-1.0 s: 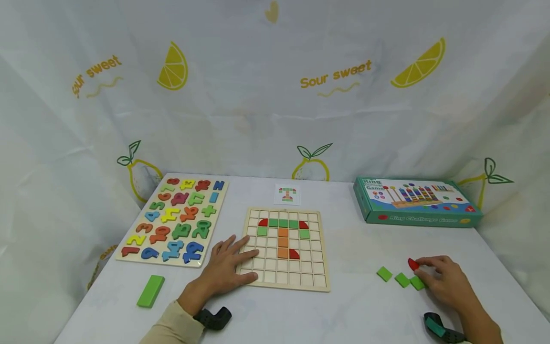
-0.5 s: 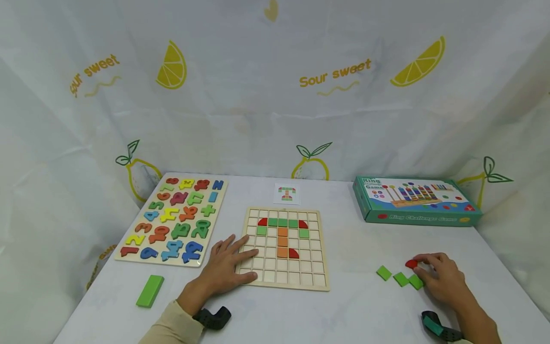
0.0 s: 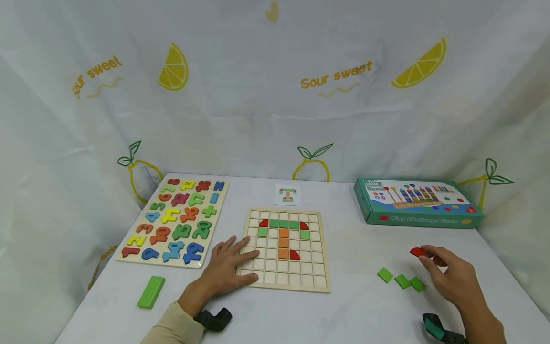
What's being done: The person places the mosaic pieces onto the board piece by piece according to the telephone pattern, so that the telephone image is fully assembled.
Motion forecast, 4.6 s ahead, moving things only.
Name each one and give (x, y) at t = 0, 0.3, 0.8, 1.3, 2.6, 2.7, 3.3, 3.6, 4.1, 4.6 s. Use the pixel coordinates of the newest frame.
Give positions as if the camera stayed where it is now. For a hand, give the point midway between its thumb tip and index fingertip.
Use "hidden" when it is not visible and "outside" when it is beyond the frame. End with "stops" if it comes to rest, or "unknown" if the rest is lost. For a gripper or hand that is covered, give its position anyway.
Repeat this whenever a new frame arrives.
red quarter-circle mosaic piece: (417, 251) (403, 244) (366, 236) (318, 235) (273, 252) stops
right hand: (428, 255) (414, 247) (376, 240) (328, 238) (280, 252) (280, 253) (283, 248) (298, 236) (350, 233) (393, 249)

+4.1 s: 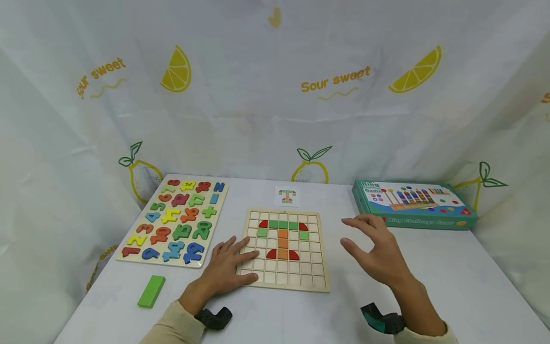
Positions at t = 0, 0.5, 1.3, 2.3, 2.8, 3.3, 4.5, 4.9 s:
green square mosaic piece: (382, 274) (382, 274) (383, 274) (360, 253) (324, 246) (301, 254) (294, 267) (294, 267)
right hand: (349, 233) (390, 249) (390, 274) (368, 257) (332, 250) (306, 257) (308, 261) (345, 251)

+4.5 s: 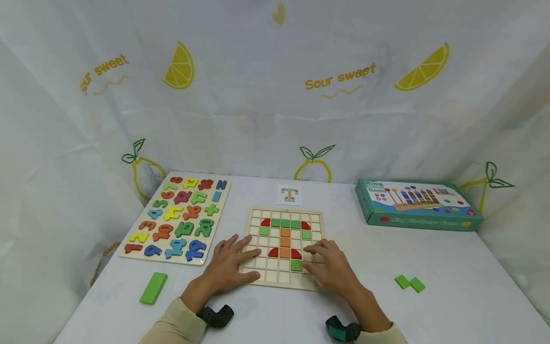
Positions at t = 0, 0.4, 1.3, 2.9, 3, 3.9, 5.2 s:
green square mosaic piece: (402, 281) (402, 281) (402, 281) (387, 254) (379, 250) (304, 245) (285, 264)
right hand: (310, 260) (347, 251) (410, 268) (395, 258) (386, 255) (311, 249) (292, 264)

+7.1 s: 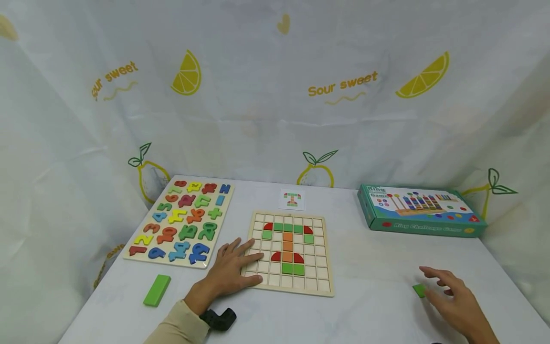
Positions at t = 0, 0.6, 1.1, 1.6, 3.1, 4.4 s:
green square mosaic piece: (420, 290) (417, 285) (415, 271) (394, 256) (282, 258) (275, 266)
right hand: (429, 279) (426, 285) (423, 272) (404, 257) (288, 257) (281, 265)

